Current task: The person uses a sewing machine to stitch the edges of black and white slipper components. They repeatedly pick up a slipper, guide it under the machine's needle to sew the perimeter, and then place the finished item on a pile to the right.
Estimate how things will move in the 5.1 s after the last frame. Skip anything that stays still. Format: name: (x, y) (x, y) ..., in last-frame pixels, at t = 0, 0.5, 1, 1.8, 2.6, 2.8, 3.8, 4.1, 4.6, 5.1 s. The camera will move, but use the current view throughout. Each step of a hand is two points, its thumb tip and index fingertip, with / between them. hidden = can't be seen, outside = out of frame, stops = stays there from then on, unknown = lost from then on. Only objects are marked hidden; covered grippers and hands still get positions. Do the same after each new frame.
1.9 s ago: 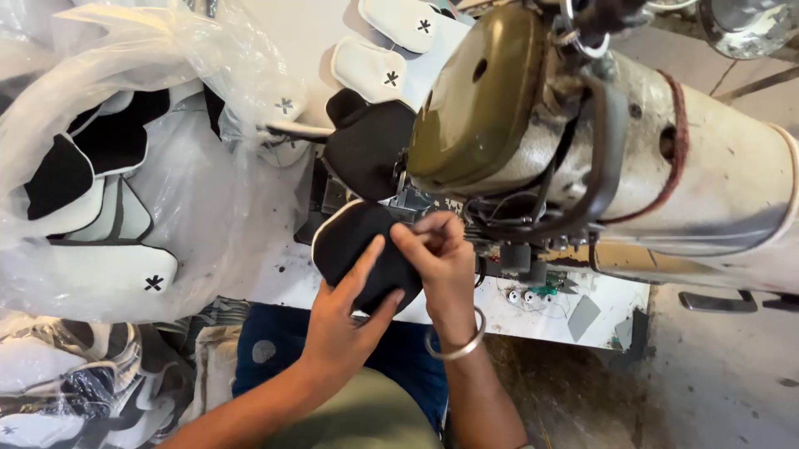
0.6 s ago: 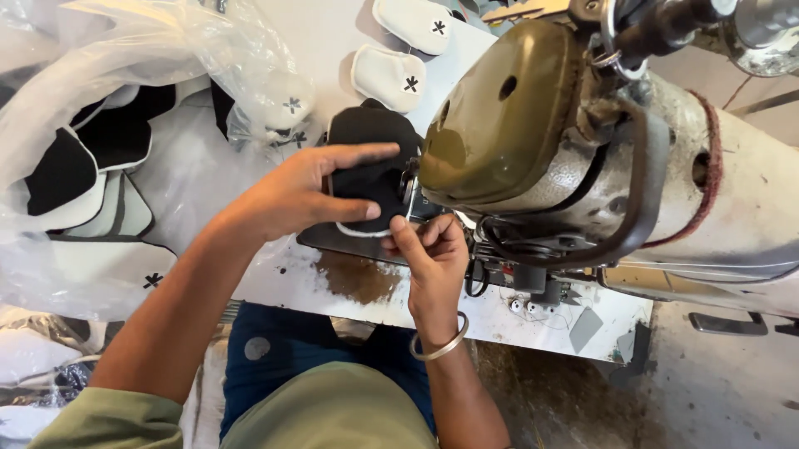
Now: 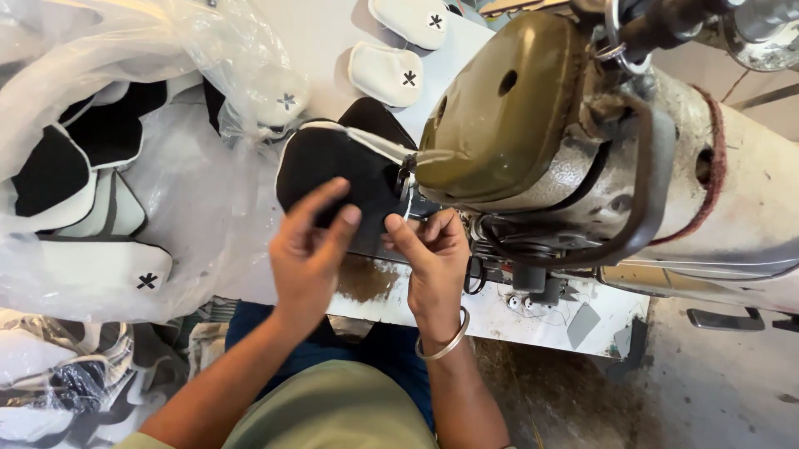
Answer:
black and white slipper piece: (340, 181) (346, 192) (359, 207) (372, 152) (377, 130) stops
black and white slipper piece: (102, 274) (102, 274) (102, 274) (102, 274) (168, 288) (303, 307) (345, 333) (365, 300) (368, 218) (364, 195)
left hand: (358, 222)/(347, 188) (343, 221)/(333, 194) (379, 255)/(375, 234) (381, 202)/(382, 171) (189, 299)/(191, 280) (319, 363)/(319, 330) (352, 364)/(364, 328) (384, 342)/(387, 291) (377, 258)/(386, 191) (367, 238)/(388, 170)
right hand: (398, 223)/(429, 235) (417, 206)/(443, 228) (414, 210)/(439, 230) (683, 295)/(715, 322) (334, 370)/(330, 320) (362, 329)/(344, 298) (391, 337)/(389, 315) (408, 282)/(405, 266) (409, 225)/(439, 223) (396, 240)/(425, 242)

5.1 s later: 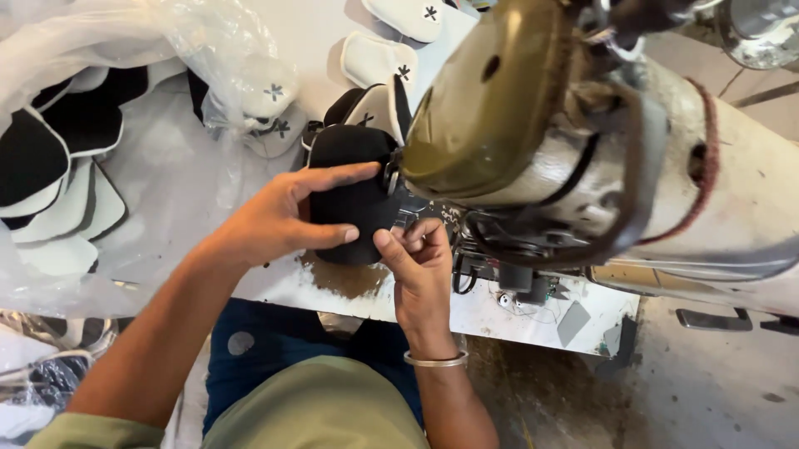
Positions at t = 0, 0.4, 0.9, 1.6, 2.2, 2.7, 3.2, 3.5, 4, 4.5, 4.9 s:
black and white slipper piece: (351, 193) (355, 175) (344, 160) (330, 209) (347, 188) (356, 149) (349, 152) stops
black and white slipper piece: (29, 161) (29, 161) (29, 161) (29, 161) (29, 161) (29, 161) (16, 207) (100, 207) (309, 315) (295, 291) (302, 302)
left hand: (353, 237)/(374, 169) (354, 214)/(380, 145) (356, 194)/(361, 127) (332, 254)/(317, 222) (367, 238)/(358, 205) (363, 200)/(365, 168) (48, 205)/outside (40, 259)/(4, 230) (251, 347)/(274, 324) (273, 351)/(284, 320) (306, 358)/(316, 334)
right hand: (383, 239)/(412, 241) (386, 225)/(414, 237) (398, 210)/(420, 230) (402, 211)/(421, 230) (395, 220)/(418, 238) (641, 289)/(673, 318) (496, 297)/(535, 305) (346, 314)/(364, 293) (321, 355)/(329, 313) (340, 355)/(350, 334) (344, 363)/(352, 337)

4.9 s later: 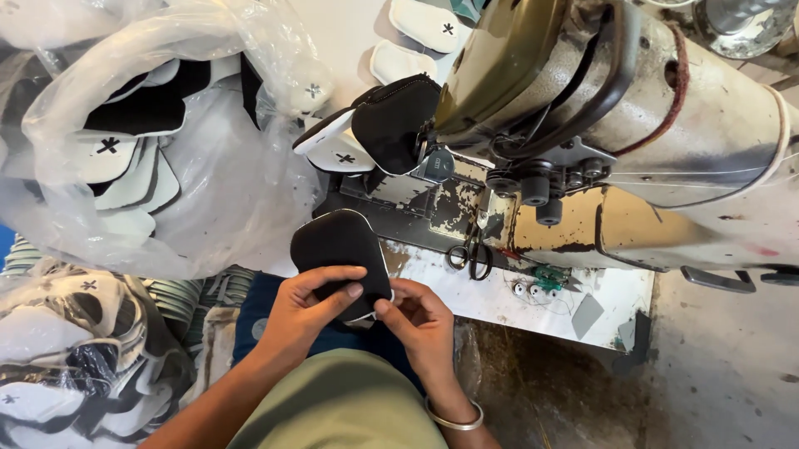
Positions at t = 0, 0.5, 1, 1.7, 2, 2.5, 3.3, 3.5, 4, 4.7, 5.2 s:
black and white slipper piece: (342, 263) (366, 278) (391, 213) (386, 174) (393, 153) (399, 132) (364, 148) (367, 164) (387, 156) (396, 127) (396, 127)
left hand: (354, 293)/(363, 275) (380, 311)/(389, 274) (418, 241)/(406, 194) (399, 207)/(407, 153) (400, 190)/(415, 124) (407, 168)/(422, 97) (354, 164)/(340, 136) (366, 195)/(355, 171) (407, 197)/(401, 167) (340, 184)/(338, 158) (85, 182)/(68, 146)
right hand: (384, 305)/(391, 284) (405, 278)/(418, 260) (423, 194)/(445, 200) (419, 201)/(440, 209) (419, 194)/(437, 201) (425, 178)/(446, 195) (419, 175)/(442, 195) (428, 175)/(446, 194) (426, 191)/(447, 205) (630, 276)/(681, 290) (404, 271)/(417, 268)

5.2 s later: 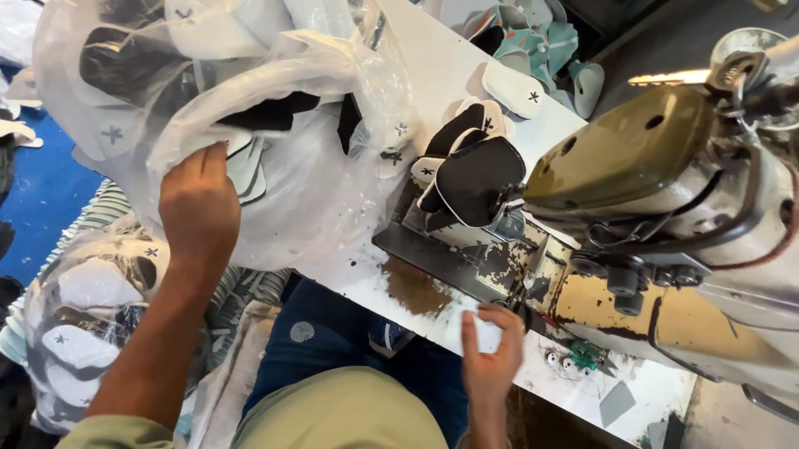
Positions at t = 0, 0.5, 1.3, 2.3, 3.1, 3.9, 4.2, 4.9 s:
black and white slipper piece: (222, 147) (407, 285) (436, 299) (439, 305) (474, 227) (494, 195) (477, 183) (456, 211)
left hand: (222, 175)/(220, 143) (378, 281)/(375, 244) (438, 324)/(460, 289) (445, 345)/(462, 306) (483, 269)/(496, 212) (493, 229)/(520, 181) (490, 233)/(497, 179) (447, 240)/(445, 212)
right hand: (469, 316)/(481, 316) (430, 331)/(433, 307) (463, 326)/(466, 302) (468, 334)/(473, 305) (502, 248)/(526, 254) (504, 243)/(522, 261) (507, 237)/(521, 258) (508, 231)/(524, 254)

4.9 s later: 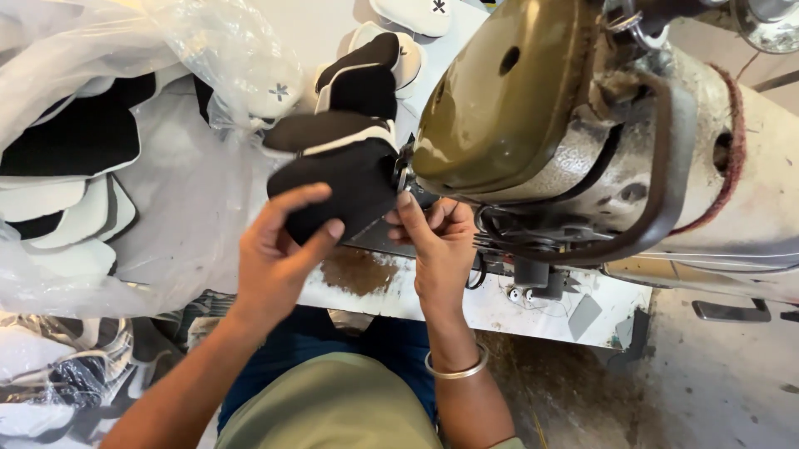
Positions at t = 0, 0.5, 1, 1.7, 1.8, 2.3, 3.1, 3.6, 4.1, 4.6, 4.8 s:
black and white slipper piece: (335, 193) (357, 200) (376, 154) (370, 138) (370, 138) (370, 138) (370, 138) (370, 138) (370, 138) hidden hidden
black and white slipper piece: (75, 146) (75, 146) (75, 146) (75, 146) (89, 147) (342, 287) (337, 300) (365, 277) (360, 211) (366, 181) (361, 171)
left hand: (336, 230)/(324, 197) (379, 254)/(374, 225) (393, 212)/(389, 171) (140, 191)/(131, 157) (81, 189)/(66, 153) (318, 369)/(318, 346) (333, 350)/(346, 310) (385, 340)/(388, 279) (374, 261)/(375, 185) (362, 236)/(384, 160) (359, 224)/(383, 145)
right hand: (409, 198)/(435, 219) (412, 205)/(439, 223) (428, 214)/(451, 218) (557, 346)/(572, 345) (510, 314)/(521, 313) (367, 316)/(358, 286) (367, 349)/(360, 326) (411, 267)/(405, 249) (402, 224)/(429, 226) (394, 239)/(414, 237) (390, 231)/(413, 235)

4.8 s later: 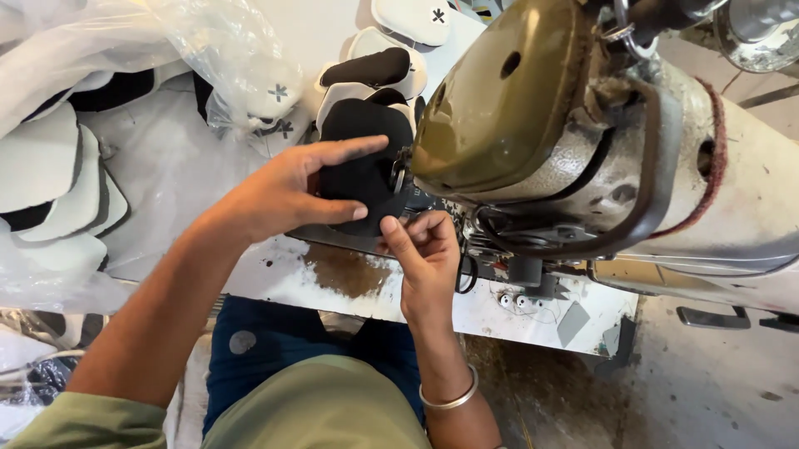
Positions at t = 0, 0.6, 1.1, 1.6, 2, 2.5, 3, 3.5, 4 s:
black and white slipper piece: (363, 167) (329, 163) (330, 192) (351, 181) (364, 144) (375, 135) stops
black and white slipper piece: (34, 158) (34, 158) (34, 158) (34, 158) (34, 158) (34, 158) (165, 200) (319, 313) (324, 305)
left hand: (362, 217)/(387, 141) (363, 222)/(341, 160) (334, 223)/(319, 187) (369, 236)/(361, 204) (379, 201)/(375, 164) (218, 205)/(207, 175) (135, 264)/(112, 235) (303, 350)/(311, 320) (327, 354)/(340, 328)
right hand: (391, 226)/(413, 230) (394, 210)/(420, 223) (406, 202)/(427, 222) (402, 214)/(427, 228) (634, 283)/(658, 304) (650, 304)/(686, 313) (346, 315)/(345, 293) (341, 334)/(331, 316) (355, 350)/(362, 308)

